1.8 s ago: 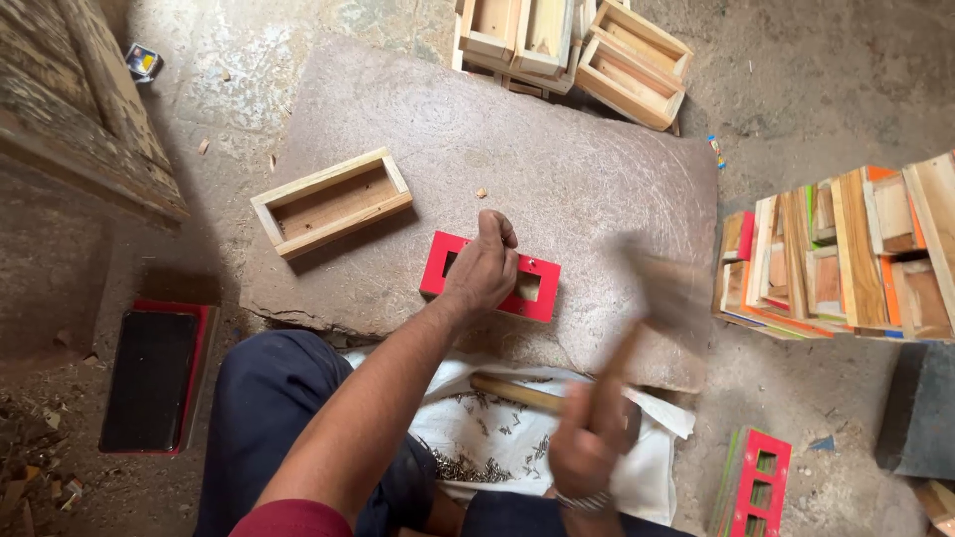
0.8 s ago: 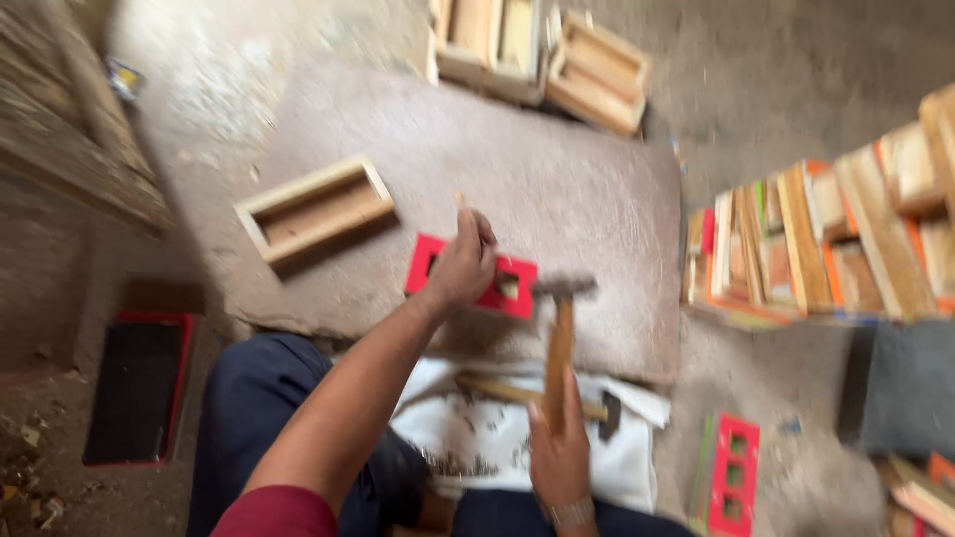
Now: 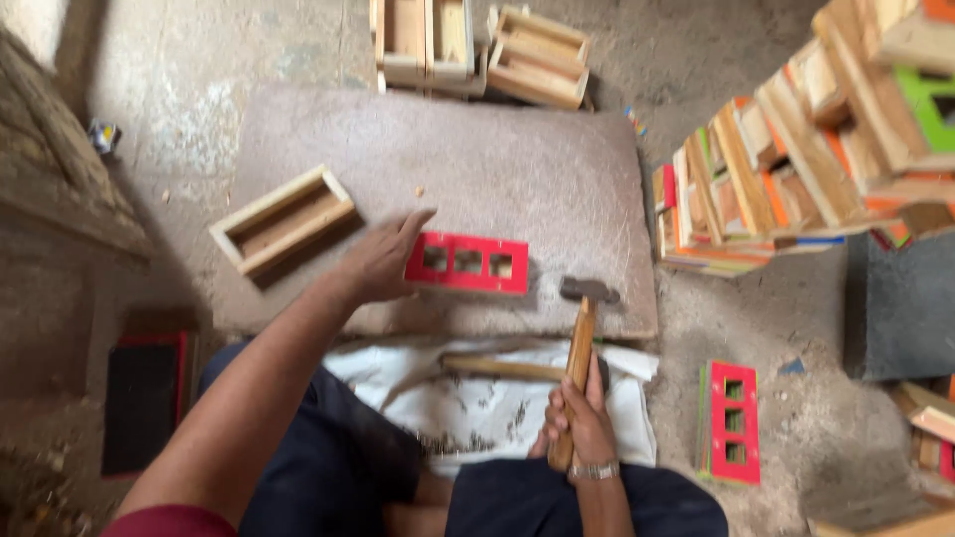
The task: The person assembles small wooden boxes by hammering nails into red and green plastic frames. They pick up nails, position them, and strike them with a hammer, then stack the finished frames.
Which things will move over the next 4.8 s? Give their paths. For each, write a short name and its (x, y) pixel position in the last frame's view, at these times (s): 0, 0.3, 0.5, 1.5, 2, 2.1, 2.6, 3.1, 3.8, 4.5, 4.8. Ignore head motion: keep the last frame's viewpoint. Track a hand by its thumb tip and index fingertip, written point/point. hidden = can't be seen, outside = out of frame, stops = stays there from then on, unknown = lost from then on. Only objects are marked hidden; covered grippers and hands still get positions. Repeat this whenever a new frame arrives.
ball-peen hammer with wooden handle: (577, 358) (579, 370) (580, 368) (585, 357) (585, 354) (585, 354) (566, 357) (505, 289) (491, 273) (633, 247) (476, 268)
wooden box with red three-window top: (467, 264) (467, 264) (467, 264) (467, 264) (467, 264) (467, 264) (482, 261) stops
left hand: (420, 288)/(431, 209) (475, 460)/(485, 450) (462, 475)/(479, 460) (441, 237)/(444, 229) (445, 229)/(449, 230) (446, 229)/(450, 231) (454, 237)/(456, 233) (452, 233)/(456, 209) (451, 233)/(426, 186) (433, 227)/(413, 185) (431, 224)/(413, 187)
right hand: (568, 383)/(588, 350) (570, 390)/(588, 355) (570, 394)/(589, 359) (574, 381)/(593, 349) (574, 379)/(595, 350) (572, 379)/(596, 350) (544, 398)/(578, 356) (499, 352)/(523, 298) (488, 335)/(507, 285) (560, 311)/(603, 281) (481, 315)/(500, 263)

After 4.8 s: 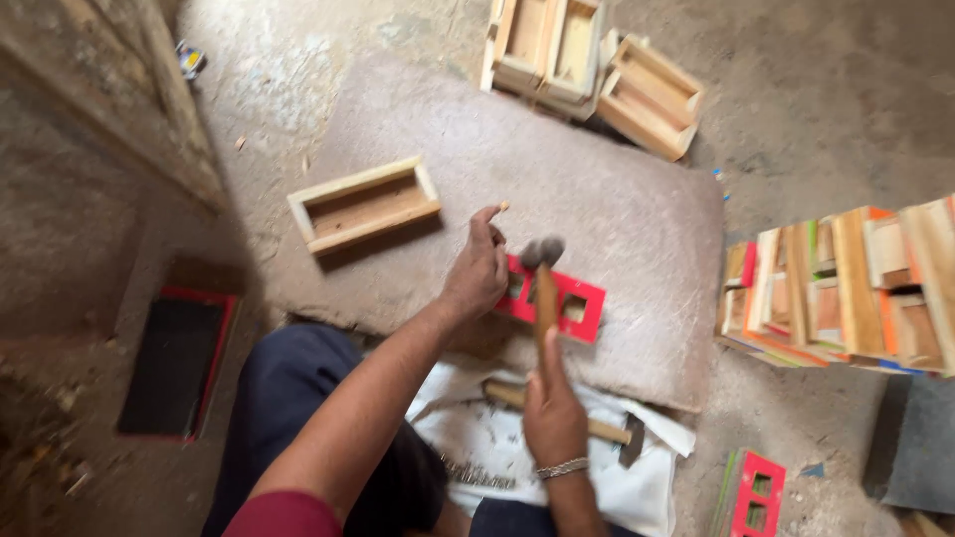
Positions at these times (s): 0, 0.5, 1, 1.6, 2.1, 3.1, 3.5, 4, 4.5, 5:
ball-peen hammer with wooden handle: (546, 313) (565, 337) (624, 420) (624, 418) (629, 407) (616, 421) (615, 394) (603, 396) (602, 417) (606, 415)
wooden box with red three-window top: (543, 297) (538, 295) (536, 270) (540, 317) (552, 316) (547, 291) (541, 323) stops
left hand: (498, 249)/(491, 208) (494, 248)/(489, 208) (532, 292)/(514, 252) (513, 333)/(526, 283) (541, 331)/(536, 290) (531, 321)/(545, 255) (510, 446)/(532, 416) (465, 486)/(466, 463) (502, 486)/(505, 482) (531, 437)/(528, 430)
right hand: (542, 364)/(574, 314) (539, 394)/(577, 354) (590, 450)/(635, 422) (598, 443)/(635, 417) (595, 468)/(638, 423) (584, 455)/(627, 421) (583, 442)/(628, 404) (572, 442)/(611, 403) (571, 454)/(616, 414) (576, 456)/(622, 413)

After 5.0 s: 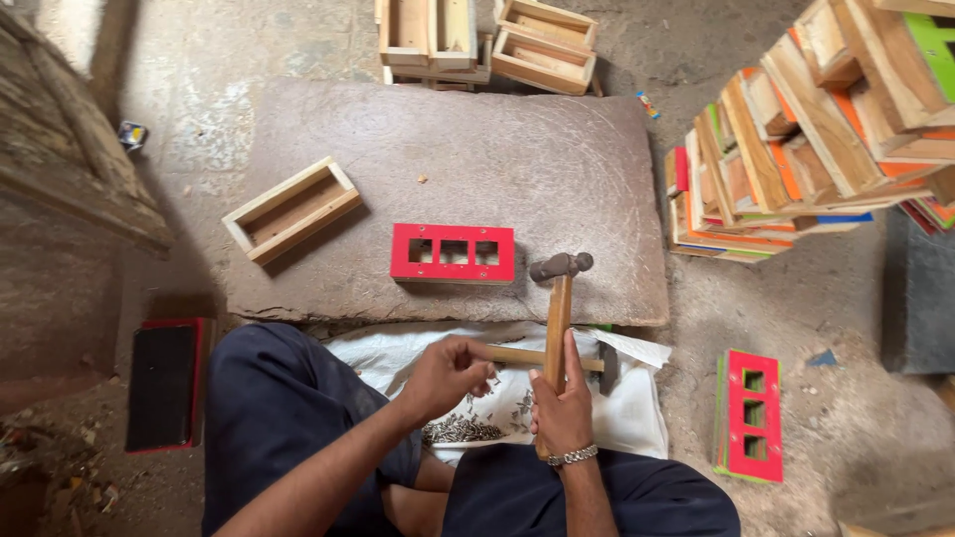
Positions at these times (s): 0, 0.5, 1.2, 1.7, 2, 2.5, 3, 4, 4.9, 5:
ball-peen hammer with wooden handle: (555, 334) (555, 330) (555, 325) (546, 321) (523, 301) (511, 279) (527, 287) (534, 309) (526, 293) (522, 287)
left hand: (489, 368)/(488, 364) (473, 277)/(476, 274) (481, 227)/(486, 225) (480, 230)/(484, 228) (476, 229)/(483, 220) (476, 233)/(467, 192) (475, 231)/(471, 196) (479, 225)/(480, 225) (478, 227)/(483, 206) (477, 228)/(476, 196)
right hand: (531, 375)/(572, 331) (531, 372)/(573, 329) (528, 366)/(571, 326) (523, 371)/(558, 328) (507, 348)/(538, 298) (499, 331)/(524, 283) (510, 340)/(538, 296) (515, 360)/(547, 314) (507, 343)/(541, 296) (505, 338)/(537, 288)

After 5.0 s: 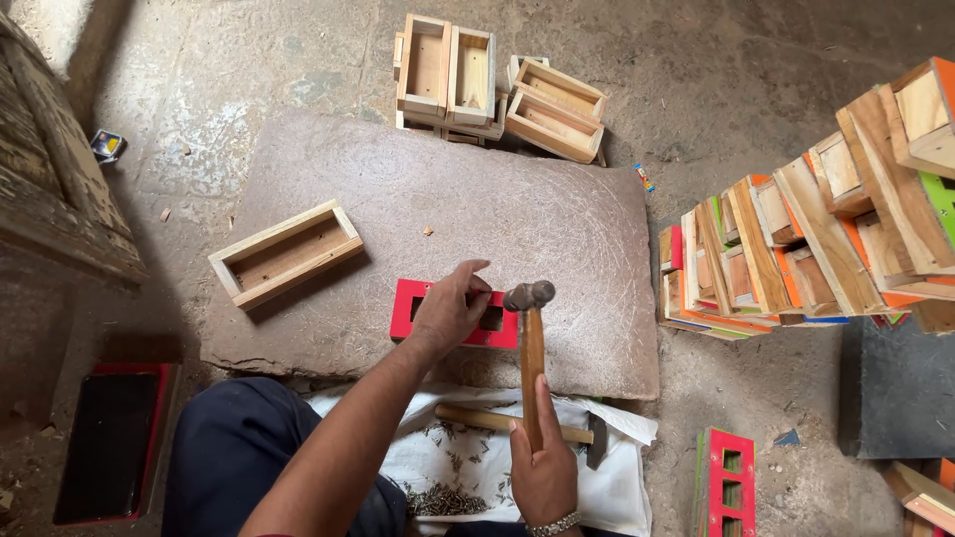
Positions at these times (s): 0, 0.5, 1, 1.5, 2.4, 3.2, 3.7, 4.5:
ball-peen hammer with wooden handle: (531, 367) (522, 355) (524, 360) (551, 370) (554, 428) stops
left hand: (484, 296)/(486, 263) (485, 301)/(474, 256) (480, 301)/(467, 247) (469, 295)/(465, 252) (477, 299)/(479, 272) (476, 512)/(474, 508) (445, 417)/(455, 406) (432, 300)/(437, 294)
right hand: (512, 423)/(547, 369) (508, 417)/(537, 367) (507, 418)/(538, 367) (516, 411)/(546, 372) (534, 466)/(570, 424) (545, 464)/(573, 430) (547, 462)/(577, 422) (533, 463)/(575, 425)

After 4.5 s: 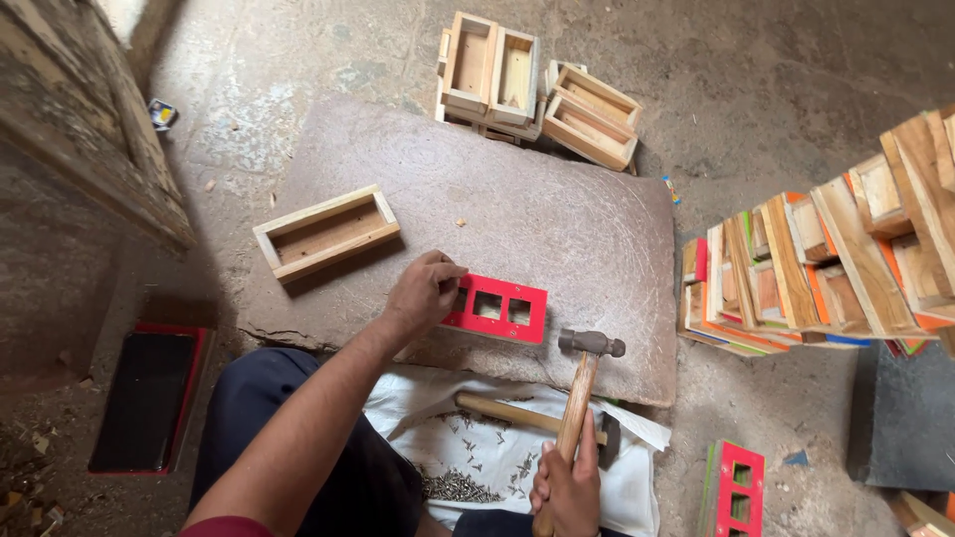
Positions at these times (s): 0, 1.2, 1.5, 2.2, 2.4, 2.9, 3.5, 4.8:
ball-peen hammer with wooden handle: (576, 410) (505, 326) (510, 330) (505, 329) (497, 326) (645, 371) (487, 318) (560, 389)
wooden box with red three-window top: (488, 307) (493, 303) (493, 306) (492, 306) (492, 307) (492, 306) (486, 299) outside
left hand: (462, 280)/(467, 276) (459, 274)/(448, 232) (458, 274)/(445, 232) (457, 275)/(442, 232) (457, 276)/(442, 230) (438, 268)/(431, 232) (439, 267)/(432, 239) outside
right hand: (549, 442)/(589, 412) (489, 385)/(519, 333) (495, 389)/(525, 341) (489, 384)/(519, 335) (485, 394)/(512, 343) (553, 387)/(636, 373) (479, 388)/(506, 339) (548, 410)/(570, 382)

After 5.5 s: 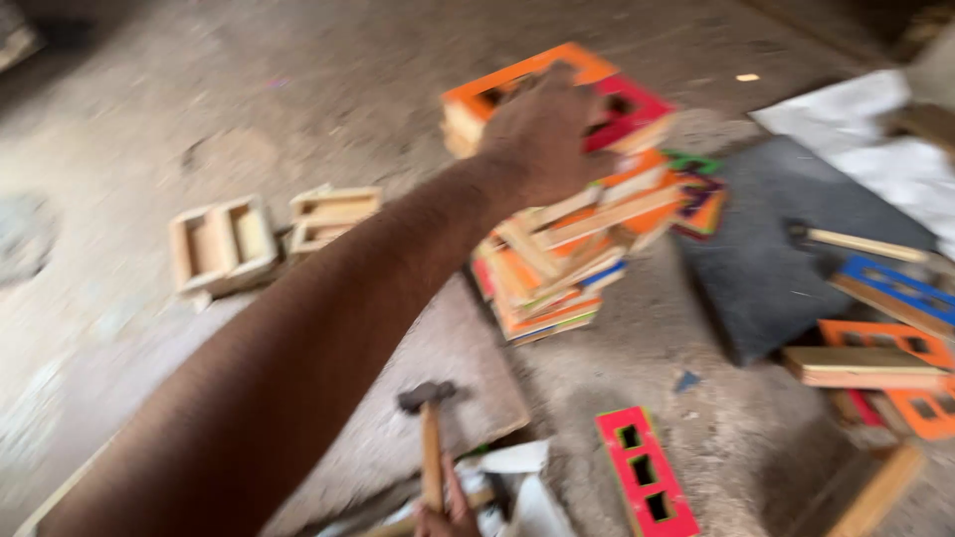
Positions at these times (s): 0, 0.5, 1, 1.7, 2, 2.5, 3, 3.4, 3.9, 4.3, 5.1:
ball-peen hammer with wooden handle: (431, 450) (449, 450) (470, 429) (483, 420) (456, 408) (443, 423) (418, 420) (393, 391) (404, 469) (298, 477) (437, 436)
wooden box with red three-window top: (604, 119) (599, 98) (599, 98) (599, 98) (599, 98) (599, 98) (599, 98) (599, 98) (599, 98) (599, 98) hidden
pale open wooden box: (249, 237) (249, 237) (249, 237) (290, 212) (307, 356) (328, 391) (329, 385) (322, 386) (321, 391) (321, 401) (309, 409)
left hand: (640, 162)/(616, 104) (167, 430)/(165, 414) (234, 369)/(222, 349) (314, 252)/(317, 239) (361, 375)/(363, 345) (303, 380)/(302, 369) (307, 400)/(308, 381) (307, 406)/(306, 389) (305, 430)/(284, 399) (303, 444)/(292, 414) (315, 458)/(303, 437)
right hand: (451, 463)/(474, 425) (433, 475)/(466, 434) (457, 468)/(488, 436) (470, 459)/(495, 420) (442, 456)/(470, 418) (424, 458)/(455, 416) (412, 483)/(433, 418) (392, 468)/(408, 403) outside/(421, 476) outside/(324, 489) (433, 482)/(446, 438)

